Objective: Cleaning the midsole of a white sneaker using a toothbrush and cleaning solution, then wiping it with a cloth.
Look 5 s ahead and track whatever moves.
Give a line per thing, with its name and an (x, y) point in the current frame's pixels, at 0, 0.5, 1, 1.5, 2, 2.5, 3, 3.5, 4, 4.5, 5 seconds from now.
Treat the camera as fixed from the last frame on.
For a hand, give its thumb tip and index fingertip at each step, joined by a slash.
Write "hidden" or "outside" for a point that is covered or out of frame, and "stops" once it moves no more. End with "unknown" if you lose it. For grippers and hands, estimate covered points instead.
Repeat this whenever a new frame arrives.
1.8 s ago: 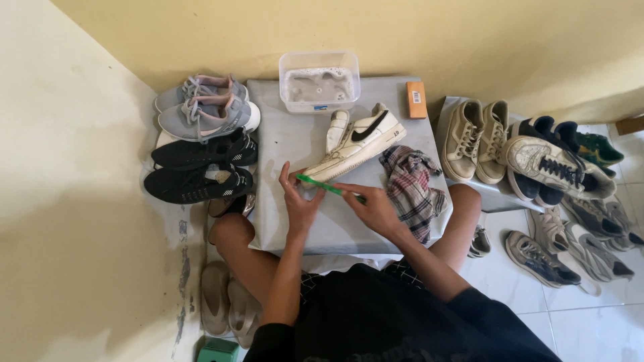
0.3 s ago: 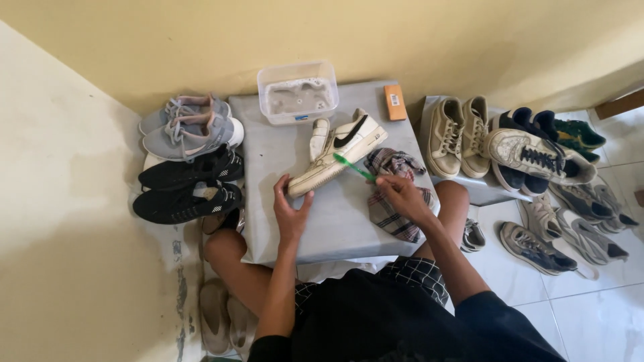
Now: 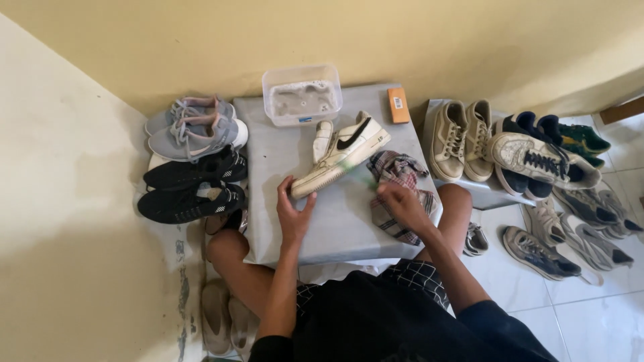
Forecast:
green toothbrush: (365, 178) (385, 161) (393, 161) (379, 175) (378, 179) (381, 175) (365, 124) (320, 106) (334, 103) (341, 101) (348, 105)
right hand: (381, 193)/(375, 193) (395, 177)/(386, 181) (406, 179)/(401, 182) (395, 188)/(392, 197) (394, 191)/(391, 213) (397, 187)/(393, 207) (380, 137)/(377, 143) (327, 100)/(325, 103) (347, 102)/(345, 101) (355, 105)/(353, 102) (362, 109)/(360, 105)

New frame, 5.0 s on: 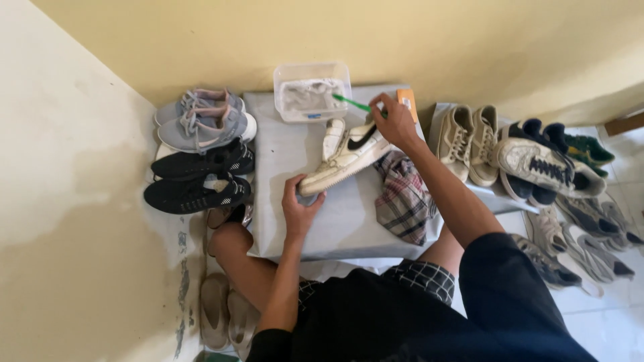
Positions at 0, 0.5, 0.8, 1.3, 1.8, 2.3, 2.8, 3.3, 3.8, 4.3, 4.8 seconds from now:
green toothbrush: (359, 106) (359, 108) (378, 122) (391, 155) (386, 157) (375, 170) (376, 181) (373, 182) (386, 163) (400, 152) (389, 152)
left hand: (327, 193)/(306, 175) (326, 196)/(305, 179) (326, 201)/(309, 182) (329, 207)/(314, 191) (329, 207)/(314, 191) (329, 208)/(315, 192) (327, 205)/(311, 186) stops
right hand: (373, 110)/(371, 106) (375, 114)/(372, 111) (395, 126)/(395, 130) (402, 162)/(403, 160) (399, 163)/(400, 160) (388, 173)/(390, 171) (392, 184)/(393, 181) (388, 186)/(390, 190) (400, 176)/(400, 174) (413, 168)/(410, 171) (405, 161)/(405, 167)

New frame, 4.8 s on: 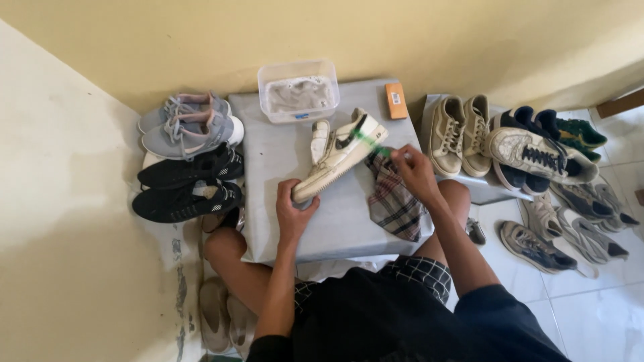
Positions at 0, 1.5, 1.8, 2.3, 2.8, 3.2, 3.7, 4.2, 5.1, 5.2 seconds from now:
green toothbrush: (377, 146) (366, 138) (359, 149) (360, 154) (367, 157) (370, 160) (381, 146) (380, 145) (386, 133) (373, 142)
right hand: (394, 155)/(395, 161) (378, 143)/(380, 142) (375, 152)/(374, 150) (374, 156)/(377, 155) (382, 161)/(385, 161) (384, 167)/(384, 163) (393, 154)/(395, 157) (391, 155)/(392, 154) (398, 141)/(398, 145) (384, 150)/(386, 151)

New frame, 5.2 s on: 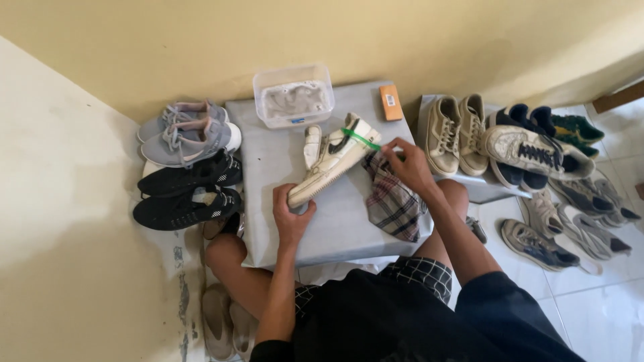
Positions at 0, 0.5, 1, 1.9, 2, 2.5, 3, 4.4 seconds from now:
green toothbrush: (368, 143) (377, 132) (386, 128) (379, 140) (364, 154) (388, 130) (376, 151) (375, 140)
right hand: (379, 150)/(382, 152) (387, 142)/(388, 145) (399, 136)/(399, 140) (388, 149)/(388, 152) (380, 158)/(382, 162) (404, 140)/(403, 143) (389, 156)/(387, 155) (388, 145)/(388, 150)

